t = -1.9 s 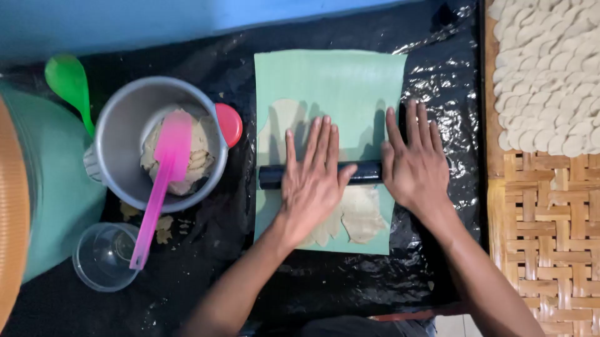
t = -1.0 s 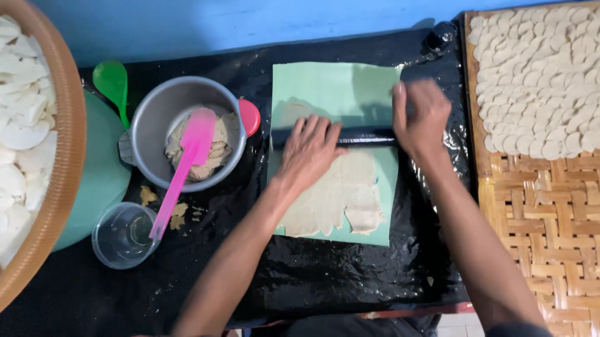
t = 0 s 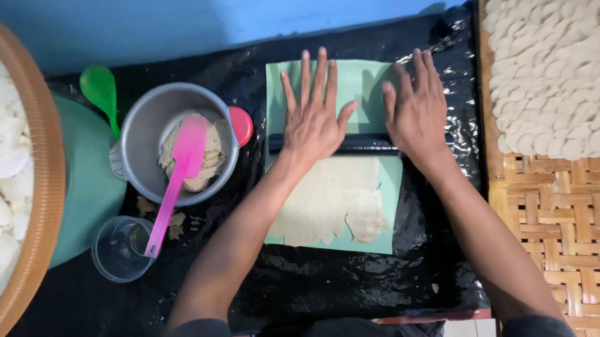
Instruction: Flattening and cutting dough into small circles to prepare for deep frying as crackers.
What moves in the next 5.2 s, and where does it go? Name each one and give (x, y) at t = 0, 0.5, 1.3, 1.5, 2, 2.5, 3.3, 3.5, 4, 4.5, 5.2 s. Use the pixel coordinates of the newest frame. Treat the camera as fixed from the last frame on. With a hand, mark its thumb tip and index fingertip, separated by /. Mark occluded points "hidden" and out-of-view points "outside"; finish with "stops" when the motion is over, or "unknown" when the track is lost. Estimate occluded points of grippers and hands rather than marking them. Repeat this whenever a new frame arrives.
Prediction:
black rolling pin: (360, 144) (356, 143) (358, 178) (359, 194) (359, 204) (365, 208) (364, 211) (363, 207) (366, 167) (370, 154) (358, 184)
left hand: (355, 102)/(330, 61) (343, 159)/(336, 130) (346, 181)/(325, 142) (338, 209)/(330, 170) (327, 215)/(338, 190) (356, 206)/(334, 164) (344, 232)/(350, 203) (346, 221)/(348, 181) (371, 133)/(350, 91) (363, 166)/(355, 137) (351, 195)/(335, 154)
right hand: (387, 85)/(399, 65) (410, 59)/(412, 56) (381, 159)/(412, 123) (383, 195)/(412, 158) (386, 222)/(406, 191) (393, 199)/(408, 167) (406, 204)/(418, 179) (392, 215)/(404, 189) (395, 130)/(409, 99) (443, 69)/(446, 59) (389, 184)/(398, 153)

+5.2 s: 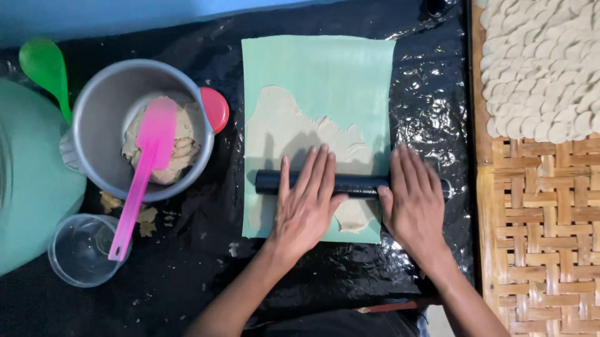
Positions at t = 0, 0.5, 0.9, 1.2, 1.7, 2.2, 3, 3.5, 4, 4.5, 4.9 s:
black rolling pin: (352, 185) (358, 148) (363, 138) (357, 153) (351, 174) (352, 178) (355, 217) (357, 218) (343, 216) (324, 219) (342, 170)
green sheet with flattened dough: (317, 139) (317, 139) (317, 139) (317, 139) (315, 123) stops
left hand: (346, 197)/(329, 155) (358, 97)/(330, 52) (361, 153)/(353, 122) (348, 172)/(346, 138) (335, 194)/(334, 163) (351, 172)/(326, 127) (335, 239)/(333, 210) (343, 259)/(316, 222) (339, 264)/(312, 247) (323, 256)/(300, 229) (332, 189)/(328, 160)
right hand: (384, 185)/(394, 153) (402, 83)/(420, 57) (454, 40)/(455, 36) (409, 119)/(414, 111) (380, 226)/(389, 225) (384, 140)/(401, 113) (383, 216)/(399, 179) (354, 197)/(345, 163) (295, 207)/(286, 159) (334, 158)/(304, 132) (379, 139)/(396, 109)

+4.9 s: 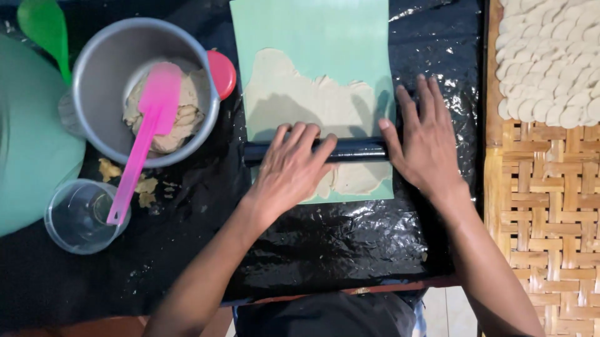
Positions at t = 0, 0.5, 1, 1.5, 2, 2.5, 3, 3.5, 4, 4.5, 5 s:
black rolling pin: (345, 151) (349, 175) (351, 195) (333, 174) (354, 202) (357, 151) (355, 109) (340, 147) (319, 157) stops
green sheet with flattened dough: (317, 96) (317, 96) (317, 96) (317, 110) (336, 150) stops
pink spatula: (147, 132) (147, 132) (147, 132) (147, 132) (147, 132) (147, 132) (147, 132) (147, 132) (150, 154) (121, 192) (135, 153)
gray pot with red handle: (146, 93) (146, 93) (146, 93) (146, 93) (146, 93) (146, 93) (146, 93) (146, 93) (144, 114) (171, 135) (172, 129)
left hand: (334, 169)/(331, 140) (335, 207)/(329, 166) (326, 210)/(328, 177) (307, 202)/(298, 167) (330, 219)/(331, 191) (353, 140)/(328, 97) (355, 88)/(341, 58) (341, 167)/(330, 137) (177, 144)/(149, 135) (132, 180)/(138, 175) (144, 137)/(151, 138)
right hand: (384, 120)/(403, 90) (390, 183)/(412, 145) (405, 228)/(415, 217) (394, 204)/(392, 187) (436, 232)/(439, 220) (390, 131)/(408, 94) (417, 23)/outside (435, 67)/(426, 58) (224, 86)/(232, 46) (225, 149)/(250, 106) (224, 141)/(231, 117)

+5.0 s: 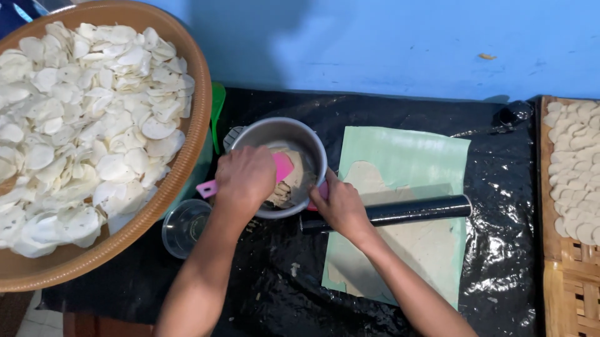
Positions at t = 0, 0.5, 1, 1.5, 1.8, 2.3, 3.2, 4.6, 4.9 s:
black rolling pin: (388, 213) (388, 213) (388, 213) (380, 218) (392, 232) (389, 255) (404, 261) (414, 214) (415, 198)
pink spatula: (249, 176) (259, 166) (267, 188) (312, 199) (353, 212) (408, 209) (385, 213) (273, 177) (273, 177)
left hand: (261, 167)/(261, 170) (269, 154)/(270, 152) (283, 173)/(281, 175) (301, 203)/(299, 201) (346, 218)/(342, 212) (405, 218)/(429, 203) (367, 218)/(408, 213) (392, 234)/(383, 208) (396, 225)/(381, 197)
right hand: (311, 186)/(319, 171) (309, 187)/(324, 161) (309, 191)/(323, 167) (423, 213)/(416, 181) (434, 253)/(425, 221) (442, 292)/(439, 255) (447, 293)/(445, 260) (507, 263)/(536, 234) (461, 237)/(468, 224)

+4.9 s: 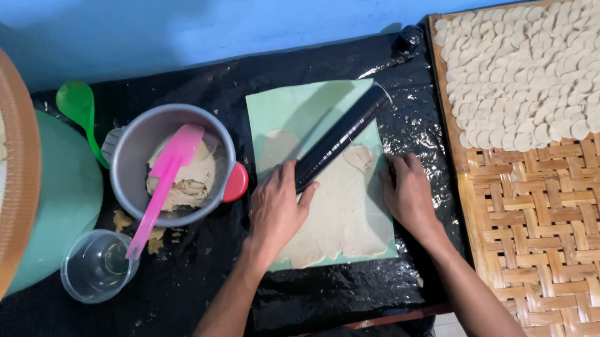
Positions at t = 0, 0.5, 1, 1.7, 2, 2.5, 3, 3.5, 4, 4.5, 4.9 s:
black rolling pin: (323, 153) (332, 179) (338, 190) (335, 218) (329, 181) (331, 166) (331, 151) (334, 172) (340, 214) (334, 182) (338, 202)
green sheet with flattened dough: (322, 174) (308, 170) stops
left hand: (316, 185)/(294, 162) (320, 194)/(323, 164) (328, 209)/(339, 172) (313, 228)/(328, 202) (319, 193)/(323, 168) (344, 149)/(326, 113) (340, 138)/(326, 122) (337, 186)/(331, 156) (339, 224)/(324, 187) (338, 146)/(314, 110) (341, 223)/(334, 192)
right hand: (384, 171)/(387, 156) (403, 168)/(407, 172) (378, 186)/(395, 151) (381, 228)/(389, 212) (366, 191)/(373, 166) (364, 145)/(374, 119) (357, 119)/(341, 102) (370, 146)/(370, 126) (371, 216)/(378, 184) (362, 141)/(373, 109) (367, 190)/(382, 154)

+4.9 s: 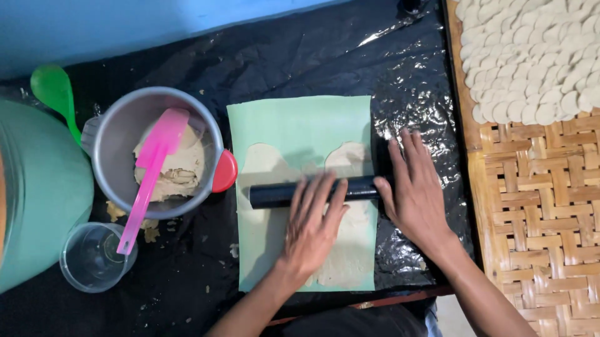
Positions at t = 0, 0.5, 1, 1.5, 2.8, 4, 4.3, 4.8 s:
black rolling pin: (344, 190) (341, 167) (335, 140) (337, 141) (327, 108) (350, 211) (349, 231) (353, 260)
left hand: (347, 213)/(340, 181) (349, 161)/(325, 124) (334, 81)/(298, 45) (342, 156)/(338, 123) (333, 128)/(319, 92) (354, 264)/(340, 214) (358, 267)/(342, 227) (347, 277)/(348, 251)
right hand: (376, 179)/(395, 139) (372, 153)/(380, 116) (368, 77)/(374, 54) (405, 55)/(394, 56) (376, 49)/(382, 58) (394, 232)/(409, 200) (408, 266)/(404, 244) (395, 107)/(396, 92)

